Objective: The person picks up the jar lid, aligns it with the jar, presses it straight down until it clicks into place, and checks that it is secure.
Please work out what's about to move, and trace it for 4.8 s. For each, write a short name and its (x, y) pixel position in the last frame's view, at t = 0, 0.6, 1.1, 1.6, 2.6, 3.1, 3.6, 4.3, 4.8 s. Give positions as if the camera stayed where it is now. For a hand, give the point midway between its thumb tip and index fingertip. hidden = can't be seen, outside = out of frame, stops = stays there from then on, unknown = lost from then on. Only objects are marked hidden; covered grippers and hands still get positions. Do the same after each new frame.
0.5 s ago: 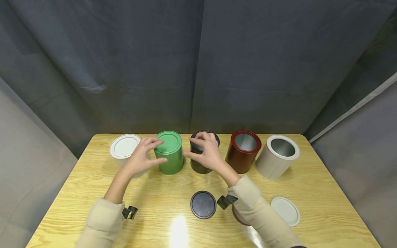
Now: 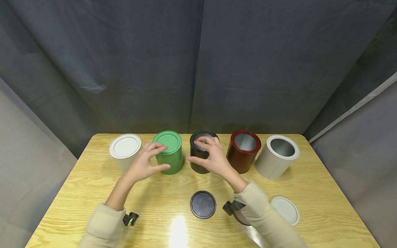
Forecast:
left hand: (175, 156) (181, 160) (187, 168) (193, 177) (199, 191) (200, 195) (200, 196) (201, 199) (203, 200)
right hand: (198, 150) (205, 160) (213, 168) (218, 175) (218, 194) (217, 197) (215, 199) (214, 201) (212, 201)

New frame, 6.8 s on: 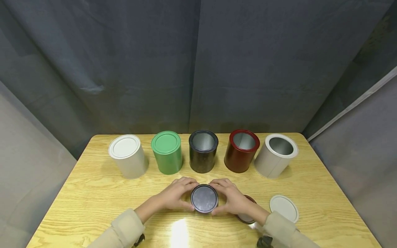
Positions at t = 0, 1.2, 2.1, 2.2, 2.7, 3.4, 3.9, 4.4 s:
black round lid: (204, 198) (205, 192) (206, 186) (206, 185) (207, 179) (208, 168) (207, 159) (206, 151)
left hand: (204, 194) (204, 188) (204, 182) (204, 181) (204, 175) (203, 166) (202, 157) (202, 149)
right hand: (215, 196) (216, 190) (218, 185) (218, 184) (219, 178) (219, 168) (219, 159) (218, 151)

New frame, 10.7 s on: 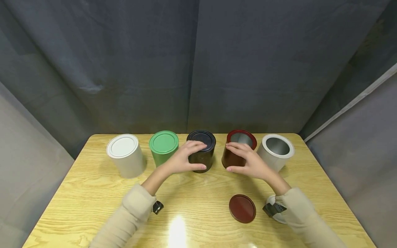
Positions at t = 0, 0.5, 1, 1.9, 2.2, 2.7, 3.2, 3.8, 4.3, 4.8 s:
left hand: (212, 156) (218, 166) (223, 175) (235, 192) (236, 194) (237, 198) (239, 202) (241, 204) (241, 203) (241, 199)
right hand: (231, 157) (235, 165) (243, 176) (249, 196) (251, 200) stops

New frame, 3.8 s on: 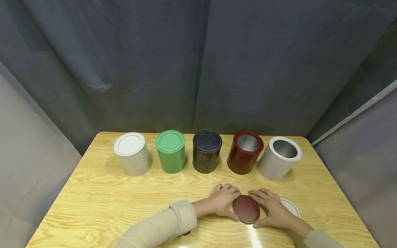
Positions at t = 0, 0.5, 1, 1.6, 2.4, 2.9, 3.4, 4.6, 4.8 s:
dark red round lid: (246, 209) (246, 209) (246, 206) (247, 206) (249, 202) (250, 198) (251, 192) (252, 172) (252, 168)
left hand: (246, 206) (246, 205) (246, 202) (246, 202) (247, 197) (248, 193) (248, 187) (249, 168) (249, 165)
right hand: (254, 206) (253, 206) (254, 204) (254, 204) (256, 201) (259, 197) (259, 191) (260, 172) (260, 169)

